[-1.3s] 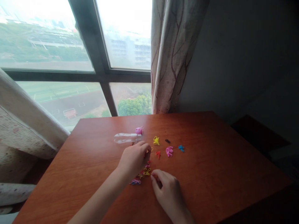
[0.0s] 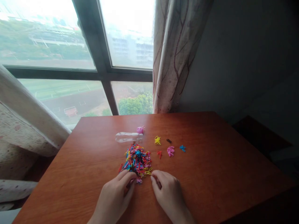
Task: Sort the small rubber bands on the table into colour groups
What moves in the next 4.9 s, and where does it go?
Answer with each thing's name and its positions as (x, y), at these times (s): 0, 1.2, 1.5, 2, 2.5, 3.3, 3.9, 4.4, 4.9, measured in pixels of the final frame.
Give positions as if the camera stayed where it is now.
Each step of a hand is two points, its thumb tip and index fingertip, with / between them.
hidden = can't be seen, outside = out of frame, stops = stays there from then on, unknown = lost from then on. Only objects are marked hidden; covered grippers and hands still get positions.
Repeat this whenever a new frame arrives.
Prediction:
red rubber band: hidden hidden (144, 182) (144, 182) (144, 184) (142, 174) (161, 152) hidden hidden
left hand: (133, 181)/(137, 182) (134, 181)/(138, 182) (138, 185)/(142, 187) (135, 184)/(140, 186) (138, 185)/(143, 186) (140, 173)/(143, 174) (158, 153)/(157, 155) (138, 160)/(138, 162) (128, 185)/(131, 185)
right hand: (156, 178)/(153, 182) (155, 177)/(153, 182) (150, 184)/(146, 182) (151, 183)/(147, 185) (150, 185)/(147, 189) (151, 182)/(147, 183) (152, 181)/(147, 183) (154, 177)/(150, 179) (146, 186)/(144, 187)

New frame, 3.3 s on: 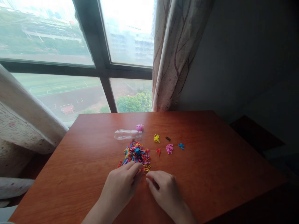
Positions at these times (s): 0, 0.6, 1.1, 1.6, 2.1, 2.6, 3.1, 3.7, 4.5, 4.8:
red rubber band: (141, 171) (160, 150) hidden hidden hidden hidden hidden hidden hidden hidden
pink rubber band: hidden hidden hidden (138, 178) (142, 173) (171, 149) (170, 150) hidden hidden hidden
left hand: (139, 170)/(142, 171) (157, 150)/(156, 152) (138, 157)/(137, 159) (128, 182)/(130, 182) (127, 181)/(132, 182) (126, 182)/(130, 185) (127, 181)/(131, 183) (132, 182)/(137, 184) (144, 173)/(147, 176) (141, 165)/(142, 169)
right hand: (150, 179)/(146, 180) (150, 178)/(146, 180) (153, 174)/(149, 176) (145, 183)/(143, 184) (149, 177)/(145, 179) (174, 150)/(173, 152) (172, 151)/(172, 153) (159, 168)/(156, 170) (157, 171)/(155, 175) (156, 172)/(154, 176)

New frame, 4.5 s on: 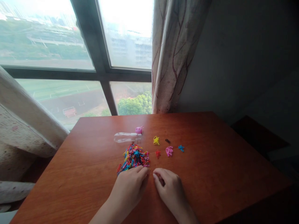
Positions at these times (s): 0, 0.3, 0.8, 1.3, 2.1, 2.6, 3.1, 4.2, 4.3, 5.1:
yellow rubber band: (148, 172) (141, 171) (155, 139) (155, 138) hidden hidden hidden hidden hidden hidden
blue rubber band: hidden hidden hidden hidden (134, 184) (135, 183) (136, 183) (183, 149) (183, 150) hidden
left hand: (143, 176)/(147, 179) (141, 168)/(141, 172) (151, 142)/(152, 144) (153, 139)/(154, 138) (127, 184)/(130, 185) (128, 187)/(131, 189) (126, 189)/(131, 192) (130, 185)/(135, 187) (130, 185)/(135, 187) (129, 187)/(133, 189)
right hand: (156, 174)/(154, 179) (156, 175)/(154, 179) (157, 175)/(154, 178) (157, 176)/(154, 179) (146, 189)/(144, 193) (140, 186)/(139, 190) (142, 184)/(140, 189) (186, 151)/(185, 153) (186, 151)/(186, 152) (152, 176)/(149, 179)

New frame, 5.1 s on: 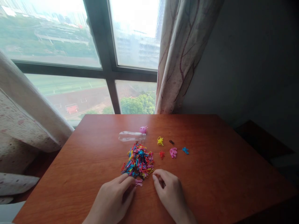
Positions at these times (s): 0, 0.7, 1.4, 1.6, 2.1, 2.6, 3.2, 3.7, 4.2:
yellow rubber band: (151, 172) (151, 172) (151, 172) (151, 172) (151, 172) (149, 176) (146, 184) (147, 179) (160, 140)
left hand: (133, 186)/(137, 188) (135, 186)/(138, 187) (135, 185)/(139, 186) (135, 185)/(138, 187) (135, 185)/(139, 186) (136, 185)/(139, 185) (138, 185)/(143, 184) (141, 181)/(143, 184) (157, 140)/(157, 142)
right hand: (156, 176)/(153, 179) (156, 178)/(153, 183) (156, 178)/(153, 182) (156, 178)/(151, 180) (157, 174)/(154, 173) (155, 178)/(153, 182) (152, 184)/(151, 187) (153, 181)/(151, 182) (153, 181)/(149, 181)

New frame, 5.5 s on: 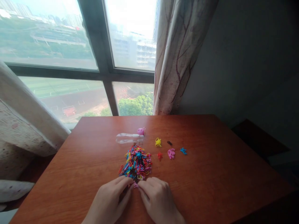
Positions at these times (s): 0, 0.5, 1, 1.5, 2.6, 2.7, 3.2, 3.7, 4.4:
black rubber band: hidden (138, 182) (167, 153) (169, 142) (169, 142) hidden hidden hidden hidden
pink rubber band: hidden (136, 185) (136, 185) (136, 185) (136, 185) (136, 185) (138, 185) (150, 171) (168, 153)
left hand: (130, 187)/(134, 189) (130, 186)/(133, 189) (126, 189)/(133, 191) (124, 191)/(135, 191) (133, 186)/(135, 190) (135, 185)/(137, 189) (131, 187)/(137, 188) (144, 173)/(146, 176) (163, 153)/(164, 154)
right hand: (142, 187)/(140, 192) (145, 185)/(140, 189) (171, 155)/(167, 155) (172, 141)/(170, 141) (155, 180)/(151, 182) stops

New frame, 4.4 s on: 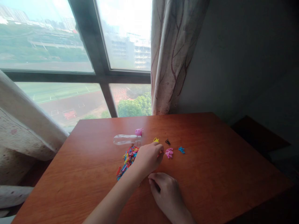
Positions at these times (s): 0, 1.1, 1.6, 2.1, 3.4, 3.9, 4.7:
pink rubber band: hidden (136, 182) (136, 182) (136, 183) (135, 183) (150, 177) (169, 153)
left hand: (161, 153)/(162, 154) (130, 183)/(134, 184) (130, 184)/(135, 185) (131, 186)/(135, 187) (129, 185)/(133, 185) (130, 184)/(133, 185) (132, 187)/(138, 188)
right hand: (154, 180)/(148, 182) (148, 179)/(144, 177) (147, 180)/(145, 184) (142, 188)/(141, 189) (142, 186)/(140, 191) (155, 177)/(153, 181) (164, 167)/(162, 168)

